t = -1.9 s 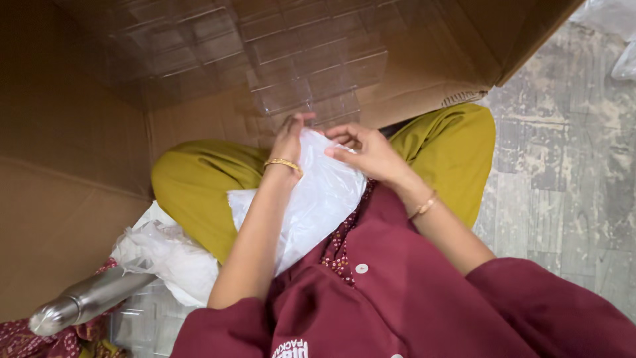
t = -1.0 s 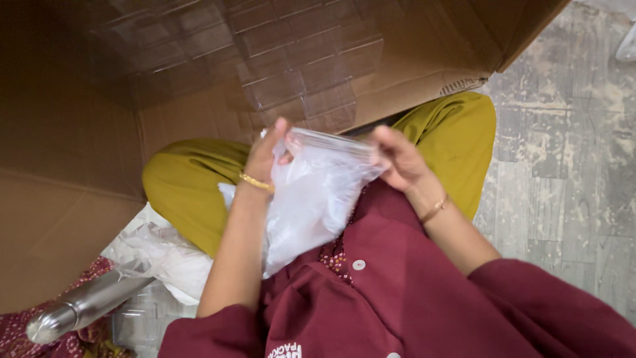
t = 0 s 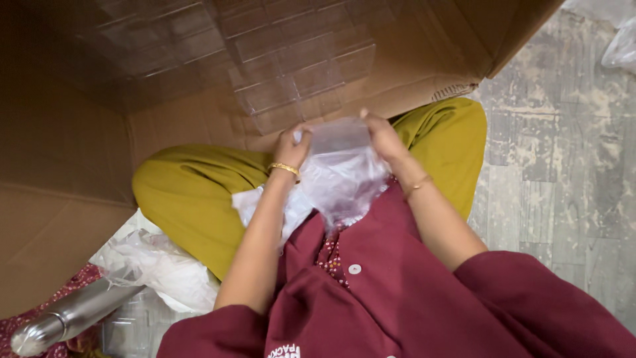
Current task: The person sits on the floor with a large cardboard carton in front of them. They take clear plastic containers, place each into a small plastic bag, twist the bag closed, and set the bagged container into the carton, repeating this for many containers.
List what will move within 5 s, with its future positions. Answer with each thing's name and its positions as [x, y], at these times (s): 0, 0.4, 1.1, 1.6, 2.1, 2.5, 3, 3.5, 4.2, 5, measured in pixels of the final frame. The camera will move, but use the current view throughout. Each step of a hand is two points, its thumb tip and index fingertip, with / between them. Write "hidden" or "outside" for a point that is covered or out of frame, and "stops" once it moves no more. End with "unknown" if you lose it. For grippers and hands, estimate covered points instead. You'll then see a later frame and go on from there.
bunch of thin plastic bags: [303, 197] [325, 187] [332, 185] [320, 188] [311, 174] [318, 173] [320, 181] [345, 165] [345, 163] [339, 160]
clear bag with plastic containers: [343, 164] [489, 126] [575, 11] [575, 11] [575, 11] [575, 11] [575, 11] [575, 11] hidden hidden
clear bag with plastic containers: hidden hidden [375, 162] [372, 151] [354, 134] [362, 138] [354, 147] [514, 98] [575, 56] [575, 56]
left hand: [310, 132]/[311, 130] [343, 125]/[342, 106] [353, 137]/[357, 99] [338, 131]/[346, 127] [303, 107]/[297, 100] [314, 109]/[314, 97] [313, 138]/[313, 128] [343, 102]/[347, 94] [346, 103]/[355, 99] [334, 104]/[342, 101]
right hand: [361, 119]/[345, 128] [535, 124]/[521, 112] [377, 124]/[376, 109] [375, 103]/[370, 104] [360, 74]/[354, 69] [378, 98]/[369, 85] [362, 110]/[358, 114] [564, 115]/[550, 103] [362, 128]/[364, 121] [366, 98]/[363, 93]

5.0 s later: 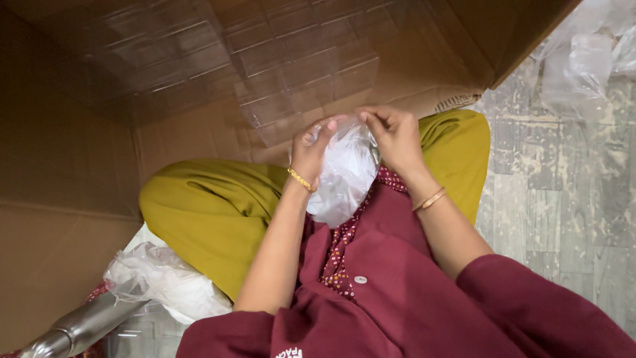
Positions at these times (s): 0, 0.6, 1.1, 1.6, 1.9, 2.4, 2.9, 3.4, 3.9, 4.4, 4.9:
bunch of thin plastic bags: [341, 179] [311, 180] [329, 178] [331, 198] [352, 179] [352, 182] [356, 173] [352, 175] [346, 165] [340, 160] [340, 168]
clear bag with plastic containers: [350, 144] [299, 140] [337, 162] [344, 170] [457, 120] [578, 69] [569, 47] stops
clear bag with plastic containers: hidden hidden hidden hidden hidden hidden hidden hidden [361, 115] [370, 116] [356, 144]
left hand: [334, 124]/[342, 120] [257, 132]/[247, 125] [304, 133]/[307, 133] [329, 120]/[326, 122] [355, 112]/[359, 109] [347, 127]/[350, 121] [342, 112]/[352, 112] [344, 114]/[352, 118] [341, 95]/[331, 101] [338, 90]/[326, 77] [318, 130]/[320, 125]
right hand: [367, 118]/[363, 112] [317, 100]/[307, 92] [362, 119]/[360, 117] [366, 136]/[337, 155] [519, 121]/[502, 114] [604, 84]/[587, 73] [501, 75]/[518, 60] [367, 128]/[365, 126] [414, 74]/[409, 73] [394, 89]/[381, 63] [374, 124]/[377, 116]

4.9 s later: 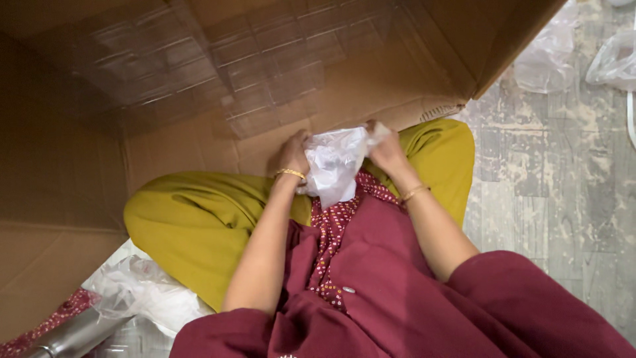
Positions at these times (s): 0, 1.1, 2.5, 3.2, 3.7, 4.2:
bunch of thin plastic bags: [330, 177] [353, 156] [315, 181] [311, 179] [318, 197] [352, 168]
clear bag with plastic containers: [343, 154] [548, 59] stops
clear bag with plastic containers: hidden hidden [341, 179] [321, 141] [339, 159] [505, 116]
left hand: [307, 140]/[309, 135] [346, 126]/[346, 97] [295, 138]/[304, 137] [291, 125]/[278, 107] [306, 139]/[312, 145] [364, 133]/[365, 117]
right hand: [362, 133]/[364, 126] [563, 72]/[562, 67] [358, 132]/[357, 155] [348, 109]/[339, 93] [353, 132]/[348, 135] [559, 123]/[541, 114]

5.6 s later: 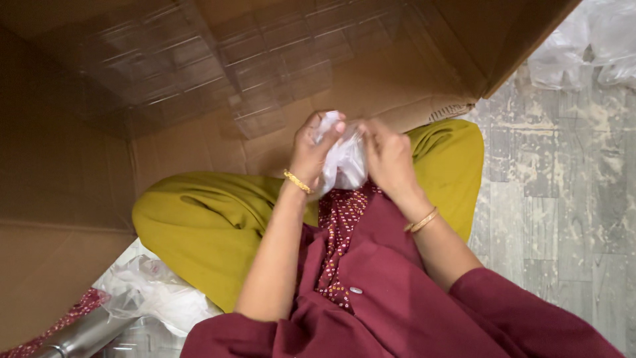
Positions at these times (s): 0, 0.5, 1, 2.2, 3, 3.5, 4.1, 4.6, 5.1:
bunch of thin plastic bags: [342, 159] [295, 194] [306, 192] [300, 162] [303, 172] [304, 172] [307, 172] [275, 151] [292, 193]
clear bag with plastic containers: hidden [308, 149] [312, 156] [547, 93] [549, 67] stops
clear bag with plastic containers: hidden hidden hidden hidden hidden hidden [319, 132] [318, 119] [332, 151]
left hand: [342, 126]/[340, 119] [271, 133]/[271, 131] [275, 130]/[276, 121] [271, 101]/[278, 96] [276, 119]/[285, 127] [293, 129]/[290, 124] [277, 106]/[282, 105] [291, 98]/[289, 75] [301, 146]/[302, 136]
right hand: [366, 128]/[359, 123] [332, 104]/[328, 97] [329, 108]/[320, 96] [583, 98]/[577, 85] [302, 141]/[304, 117] [312, 126]/[309, 121] [368, 79]/[366, 86] [339, 71]/[319, 50] [350, 137]/[351, 127]

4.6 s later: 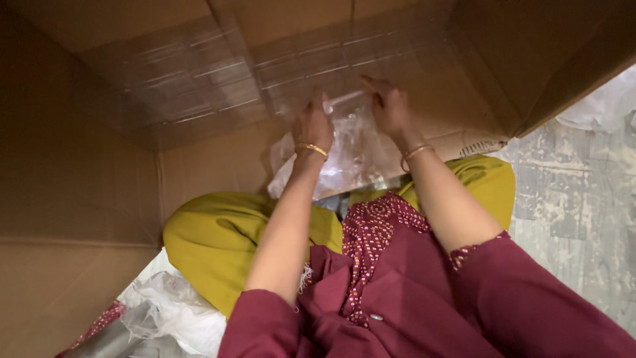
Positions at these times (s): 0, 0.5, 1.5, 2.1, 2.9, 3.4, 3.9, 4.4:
bunch of thin plastic bags: [303, 167] [314, 209] [325, 184] [328, 185] [319, 205] [292, 169] [327, 198] [312, 207]
clear bag with plastic containers: [353, 139] [361, 171] outside [609, 102] stops
clear bag with plastic containers: hidden hidden hidden hidden [342, 197] [311, 149] [341, 172] [352, 156]
left hand: [323, 116]/[324, 93] [327, 163]/[329, 153] [318, 149]/[322, 139] [325, 160]/[332, 152] [303, 162]/[299, 169] [277, 101]/[269, 99] [312, 130]/[317, 136] [322, 149]/[326, 146]
right hand: [377, 93]/[360, 71] [380, 158]/[381, 148] outside [348, 176]/[350, 158] [381, 154]/[374, 164] [321, 95]/[307, 83] [362, 133]/[361, 127] [363, 150]/[363, 132]

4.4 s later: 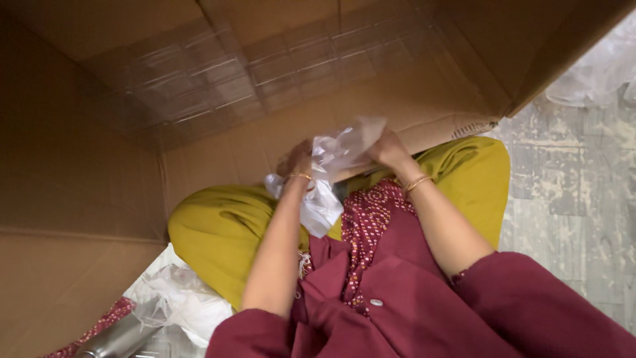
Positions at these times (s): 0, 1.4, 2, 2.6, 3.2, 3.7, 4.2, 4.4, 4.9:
bunch of thin plastic bags: [313, 199] [348, 170] [210, 150] [195, 159] [211, 155] [234, 164] [280, 178] [282, 180] [270, 183]
clear bag with plastic containers: [350, 146] outside hidden hidden hidden hidden hidden hidden hidden
stack of clear plastic containers: [191, 78] [191, 78] [191, 78] [190, 79] [222, 66] [269, 75] [316, 101] [312, 106] [310, 105]
left hand: [319, 141]/[323, 138] [353, 159]/[355, 144] [152, 116]/[101, 131] [153, 104]/[94, 95] [189, 102]/[157, 86] [225, 124]/[212, 120] [289, 150]/[256, 118] [289, 152]/[250, 125] [267, 156]/[248, 145]
right hand: [359, 138]/[358, 121] [630, 28]/[623, 31] [390, 105]/[396, 78] [237, 88]/[244, 28] [270, 66]/[280, 10] [325, 71]/[335, 19] [360, 115]/[381, 67] [360, 117]/[380, 76] [330, 150]/[324, 129]

